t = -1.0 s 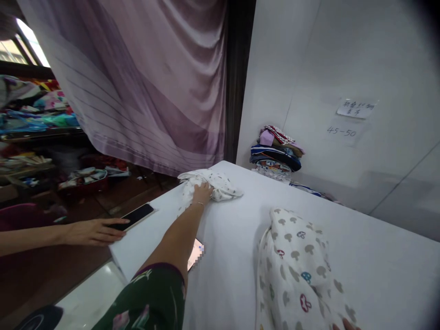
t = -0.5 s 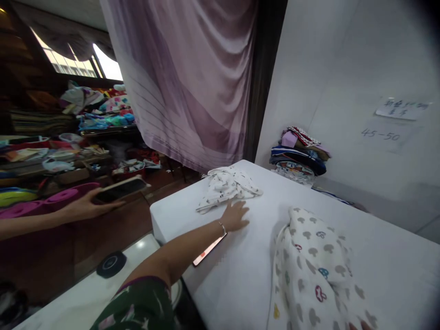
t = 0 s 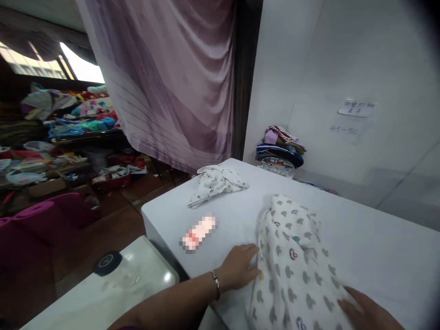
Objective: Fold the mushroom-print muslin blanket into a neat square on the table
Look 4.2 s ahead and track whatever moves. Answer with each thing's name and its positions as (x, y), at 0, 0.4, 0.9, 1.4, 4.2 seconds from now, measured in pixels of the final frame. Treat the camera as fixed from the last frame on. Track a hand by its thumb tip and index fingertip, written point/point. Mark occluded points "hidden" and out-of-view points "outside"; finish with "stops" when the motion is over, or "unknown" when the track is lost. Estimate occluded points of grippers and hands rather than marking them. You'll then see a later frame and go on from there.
mushroom-print muslin blanket: (294, 266) (340, 266) (364, 264) (361, 241) (323, 240)
left hand: (259, 273)/(261, 249) (284, 236)/(282, 229) (323, 269)/(320, 275) (344, 180)/(339, 183) (291, 217)/(291, 213)
right hand: (344, 293)/(342, 290) (423, 246)/(418, 244) outside/(438, 270) outside (436, 300)/(413, 281)

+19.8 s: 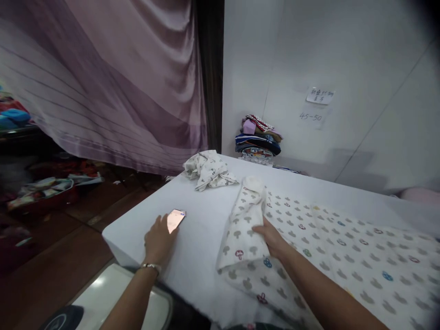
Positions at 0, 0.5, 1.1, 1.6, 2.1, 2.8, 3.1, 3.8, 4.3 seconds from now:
mushroom-print muslin blanket: (320, 249) (304, 240) (303, 242) (307, 239) (323, 258) (328, 259) (328, 257) (331, 259) (310, 249)
smartphone with lit screen: (172, 223) (160, 227) stops
left hand: (177, 226)/(169, 215) (197, 203)/(195, 207) (232, 185)/(228, 185) (244, 216)/(245, 211) (261, 216)/(260, 217) (258, 231)/(258, 231) (257, 235)/(262, 231) (253, 222)/(256, 220) (238, 177)/(235, 180)
right hand: (252, 230)/(251, 212) (198, 250)/(194, 245) (246, 193)/(249, 191) (261, 223)/(260, 225) (263, 231)/(263, 235) (265, 234)/(265, 233) (267, 233)/(266, 232) (267, 236)/(264, 231) (298, 210)/(293, 204)

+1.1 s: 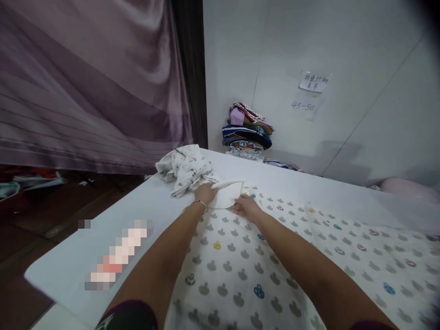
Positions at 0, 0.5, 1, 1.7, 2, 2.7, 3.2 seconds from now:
mushroom-print muslin blanket: (299, 257) (307, 262) (328, 288) (332, 287) (332, 283) (337, 287) (310, 272)
left hand: (217, 188)/(212, 188) (230, 231)/(231, 223) (251, 232)/(250, 233) (247, 251)/(247, 251) (246, 257)/(253, 250) (242, 243)/(245, 238) (221, 185)/(218, 187)
right hand: (234, 199)/(237, 195) (251, 242)/(250, 242) (253, 253)/(254, 256) (256, 257)/(257, 253) (258, 256)/(258, 252) (258, 261)/(255, 252) (293, 217)/(288, 210)

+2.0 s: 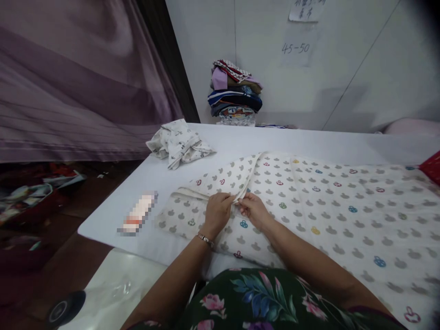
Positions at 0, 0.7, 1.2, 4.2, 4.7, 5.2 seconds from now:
mushroom-print muslin blanket: (296, 209) (298, 210) (281, 205) (240, 168) (253, 200) (251, 196)
left hand: (230, 203)/(236, 198) (224, 193)/(228, 190) (197, 149)/(197, 152) unknown
right hand: (238, 200)/(240, 198) (238, 203)/(237, 198) (274, 169)/(270, 164) outside (285, 136)/(285, 138) (272, 146)/(273, 148)

